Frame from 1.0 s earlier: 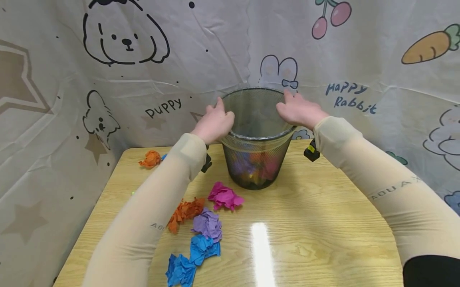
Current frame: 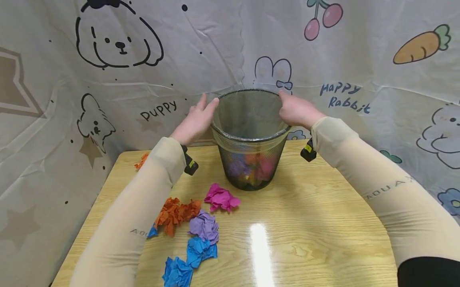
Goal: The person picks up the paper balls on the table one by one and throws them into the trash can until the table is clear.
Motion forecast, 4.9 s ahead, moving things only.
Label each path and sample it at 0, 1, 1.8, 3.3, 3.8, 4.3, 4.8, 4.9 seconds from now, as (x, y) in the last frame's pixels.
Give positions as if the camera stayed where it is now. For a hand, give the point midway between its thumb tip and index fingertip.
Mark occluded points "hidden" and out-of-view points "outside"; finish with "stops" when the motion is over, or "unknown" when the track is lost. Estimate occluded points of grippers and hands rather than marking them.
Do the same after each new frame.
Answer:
pink paper ball: (221, 199) (225, 200) (230, 205) (236, 187) (244, 161) (245, 138) (242, 116) (240, 114)
left hand: (206, 97) (221, 185) (229, 205) (237, 191) (243, 166) (244, 144) (246, 121) (243, 117)

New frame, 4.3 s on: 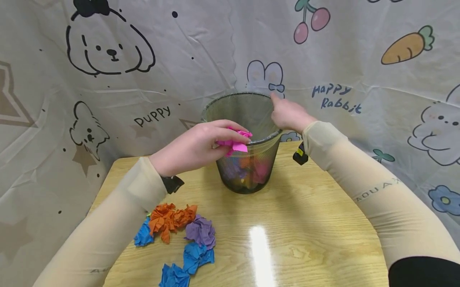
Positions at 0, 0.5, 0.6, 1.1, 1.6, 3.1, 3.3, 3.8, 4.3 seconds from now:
pink paper ball: (237, 141) (234, 119) (232, 117) (232, 118) (235, 119) (229, 139) stops
left hand: (237, 147) (238, 124) (235, 120) (232, 120) (237, 124) (199, 121) (190, 132) (176, 149) (166, 179)

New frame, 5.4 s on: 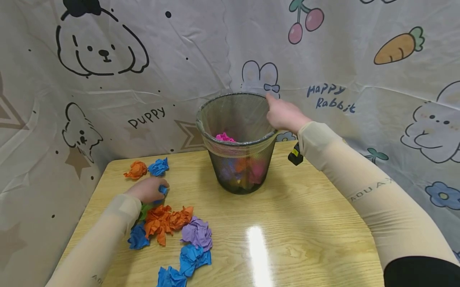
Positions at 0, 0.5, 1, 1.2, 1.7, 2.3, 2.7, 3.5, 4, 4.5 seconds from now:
blue paper ball: (160, 192) (163, 183) (164, 166) (164, 156) (170, 136) (190, 112) (208, 107) (235, 121) (236, 124) (233, 141)
left hand: (164, 190) (167, 178) (167, 161) (168, 151) (174, 133) (193, 108) (211, 105) (236, 119) (238, 120) (235, 110)

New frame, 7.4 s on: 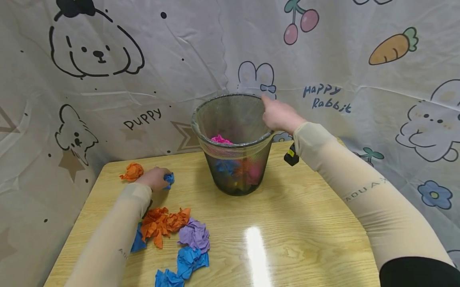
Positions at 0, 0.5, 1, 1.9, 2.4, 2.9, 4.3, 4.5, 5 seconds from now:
blue paper ball: (168, 180) (169, 183) (164, 169) (167, 134) (176, 110) (202, 106) hidden (242, 143) (242, 143)
left hand: (167, 176) (169, 180) (163, 167) (166, 132) (175, 110) (200, 107) (230, 116) (222, 112) (190, 111)

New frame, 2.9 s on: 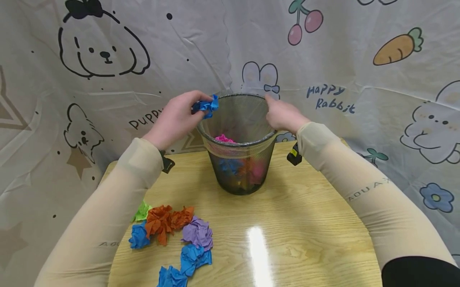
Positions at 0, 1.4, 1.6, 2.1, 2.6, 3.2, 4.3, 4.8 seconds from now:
blue paper ball: (206, 106) hidden (246, 143) stops
orange paper ball: (139, 170) (139, 170) (139, 170) (139, 170) (139, 170) (139, 170) (146, 170) (152, 174)
left hand: (205, 107) (234, 116) (226, 112) (195, 110) (170, 130) (144, 161) (146, 168) (151, 173)

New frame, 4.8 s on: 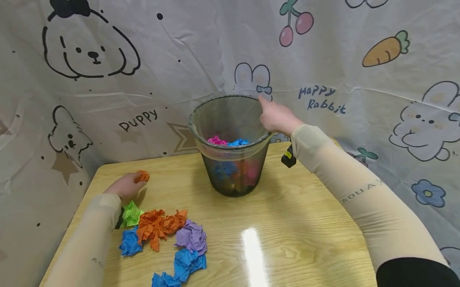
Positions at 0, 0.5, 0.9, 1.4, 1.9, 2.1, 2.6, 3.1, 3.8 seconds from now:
orange paper ball: (142, 177) (145, 183) (148, 187) (146, 180) (152, 155) (158, 144) (171, 115) (198, 109) (221, 116)
left hand: (143, 176) (146, 173) (151, 185) (148, 182) (156, 154) (160, 144) (173, 119) (198, 114) (221, 117)

